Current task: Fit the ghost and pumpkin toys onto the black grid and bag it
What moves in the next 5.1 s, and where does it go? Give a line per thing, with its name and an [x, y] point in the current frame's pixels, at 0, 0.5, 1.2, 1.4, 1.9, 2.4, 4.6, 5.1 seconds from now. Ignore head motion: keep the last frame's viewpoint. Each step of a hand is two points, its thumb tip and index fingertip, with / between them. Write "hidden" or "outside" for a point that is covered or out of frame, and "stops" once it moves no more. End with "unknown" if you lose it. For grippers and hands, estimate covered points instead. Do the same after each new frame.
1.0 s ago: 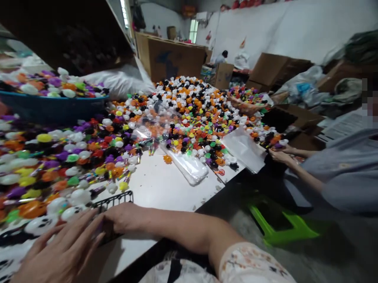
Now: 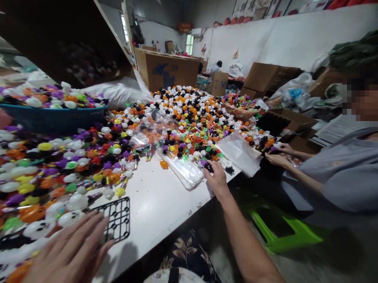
black toy with purple collar: [208, 167] [134, 214] [108, 219] [111, 206] [102, 198] [108, 195] [106, 210] [106, 210]
right hand: [204, 170]/[204, 161] [151, 203]/[151, 192] [122, 227]/[125, 228] [123, 219]/[125, 222] [122, 210]/[122, 214] [114, 213]/[114, 217] [221, 168]/[218, 161] [221, 165]/[220, 160]

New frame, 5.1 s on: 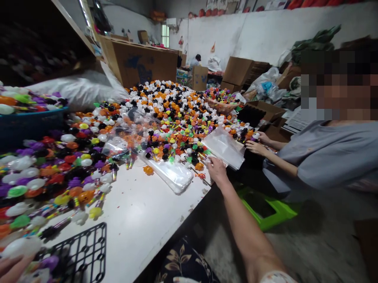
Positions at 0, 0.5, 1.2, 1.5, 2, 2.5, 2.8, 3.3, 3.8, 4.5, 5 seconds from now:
black plastic grid: [68, 259] [68, 259] [68, 259] [68, 259] [60, 282] outside outside outside outside outside outside
black toy with purple collar: [46, 263] [46, 263] [46, 263] [46, 263] [38, 265] outside outside hidden hidden hidden hidden
toy stick with white collar: [208, 161] [161, 193] [154, 224] hidden hidden hidden [149, 228] stops
orange pumpkin toy with black collar: hidden hidden hidden hidden hidden hidden hidden hidden [77, 205] [98, 199] [77, 234]
right hand: [209, 163]/[207, 158] [169, 186]/[165, 185] [143, 211]/[138, 209] [117, 229]/[112, 227] [93, 241]/[96, 244] [42, 267]/[44, 268] [33, 273]/outside [35, 274]/outside [82, 207]/[81, 202] [89, 207]/[92, 193] [75, 248]/[74, 217]

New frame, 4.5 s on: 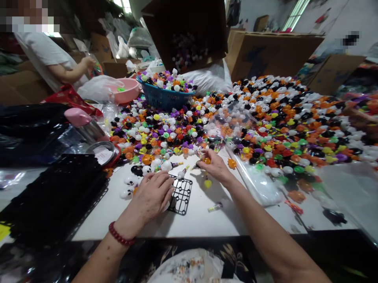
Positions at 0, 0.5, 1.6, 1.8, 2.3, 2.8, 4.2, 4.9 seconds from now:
toy stick with white collar: [216, 208] [216, 208] [216, 208] [216, 208] [216, 208] [216, 208] [221, 203] [212, 173]
orange pumpkin toy with black collar: [206, 160] [198, 174] [196, 170] [181, 174] [175, 175] [174, 178] stops
toy stick with yellow collar: [207, 179] hidden [223, 174] [223, 174] [223, 174] [223, 174] [221, 172] [232, 164]
left hand: [172, 188]/[175, 182] [173, 189]/[176, 182] [172, 190]/[176, 182] [172, 189]/[176, 181] [172, 189]/[176, 180] [173, 187]/[180, 176] [219, 214]/[225, 206] [221, 183]/[217, 174]
right hand: [198, 162]/[200, 153] [194, 181]/[193, 162] [191, 183]/[192, 182] [175, 184]/[175, 181] [174, 185]/[171, 182] [176, 188]/[171, 186] [221, 173]/[221, 172] [225, 167]/[222, 161]

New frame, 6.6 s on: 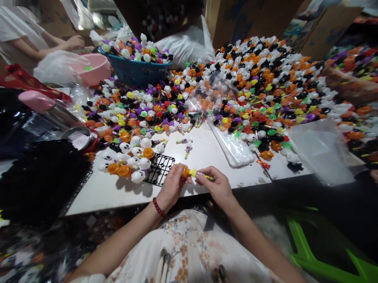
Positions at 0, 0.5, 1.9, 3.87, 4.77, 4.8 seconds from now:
toy stick with yellow collar: [198, 174] [195, 179] [154, 144] hidden hidden hidden
orange pumpkin head: [185, 171] [186, 178] [148, 152] hidden hidden hidden
black toy with purple collar: hidden hidden hidden [170, 141] [156, 146] [156, 146]
left hand: [183, 164]/[186, 170] [184, 168]/[183, 177] [149, 156]/[152, 145] [155, 156]/[157, 148] [155, 154]/[158, 140] [156, 154]/[159, 140]
right hand: [196, 176]/[198, 175] [191, 179]/[193, 181] [154, 151]/[151, 149] [164, 151]/[165, 152] [156, 156]/[154, 151] [157, 156]/[154, 152]

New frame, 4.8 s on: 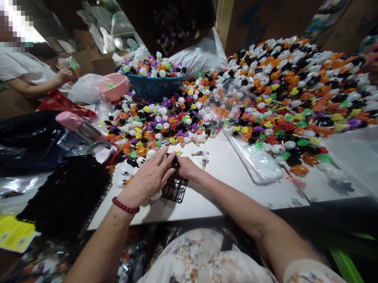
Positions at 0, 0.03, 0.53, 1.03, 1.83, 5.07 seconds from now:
black plastic grid: [169, 185] [169, 185] [168, 183] [167, 177] [167, 177] [167, 173]
black toy with purple collar: [174, 161] [174, 161] [172, 159] [167, 151] stops
white ghost toy: hidden hidden hidden hidden [208, 171] [172, 183]
left hand: [174, 170]/[176, 154] [174, 169]/[177, 154] [172, 166]/[173, 158] [194, 202]/[196, 184] [191, 205]/[187, 188] [169, 199]/[173, 189]

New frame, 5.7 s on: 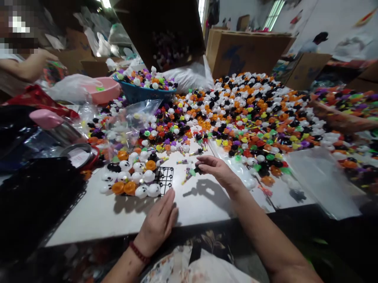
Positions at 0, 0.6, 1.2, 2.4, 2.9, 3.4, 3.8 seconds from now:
black toy with green collar: [198, 167] [179, 178] [162, 176] hidden hidden hidden hidden
orange pumpkin toy with red collar: hidden hidden hidden [198, 134] [202, 136] [165, 165] [158, 167]
left hand: [172, 209]/[175, 193] [182, 197]/[180, 192] [154, 192]/[160, 176] [164, 184]/[169, 179] [164, 183]/[169, 175] [162, 185]/[169, 175] [160, 183]/[167, 175]
right hand: [200, 166]/[198, 158] [174, 194]/[177, 194] [163, 184]/[161, 184] [192, 138]/[193, 138] [196, 140]/[197, 140] [162, 176]/[162, 174] [163, 177]/[159, 175]

